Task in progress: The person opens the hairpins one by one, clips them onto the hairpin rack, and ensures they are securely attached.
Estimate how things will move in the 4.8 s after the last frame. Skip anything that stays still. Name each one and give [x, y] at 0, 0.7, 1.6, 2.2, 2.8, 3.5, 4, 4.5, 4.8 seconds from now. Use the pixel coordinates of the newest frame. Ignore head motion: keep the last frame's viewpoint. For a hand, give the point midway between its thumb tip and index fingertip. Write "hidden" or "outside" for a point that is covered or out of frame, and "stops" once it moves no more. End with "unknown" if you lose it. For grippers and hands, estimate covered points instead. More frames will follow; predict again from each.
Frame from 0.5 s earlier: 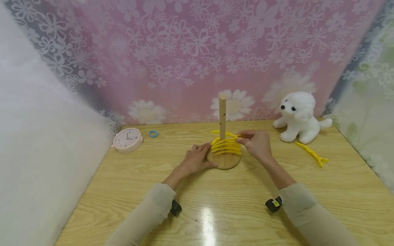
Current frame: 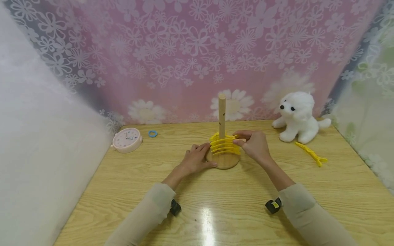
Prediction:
yellow hair clip: [311, 153] [311, 153] [311, 153] [311, 153] [311, 153] [304, 158] [303, 158] [306, 156] [305, 154]
right hand: [237, 137] [237, 135] [260, 143] [303, 147] [327, 160] [321, 162] [315, 164] [318, 158] [318, 157]

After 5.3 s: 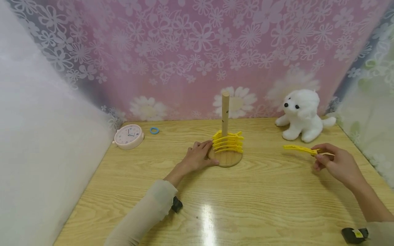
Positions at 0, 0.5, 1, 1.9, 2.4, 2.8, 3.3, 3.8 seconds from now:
yellow hair clip: [302, 149] [291, 142] [273, 132] [238, 127] [229, 129] [226, 129] stops
right hand: [316, 151] [305, 144] [287, 135] [252, 127] [245, 128] [240, 128] stops

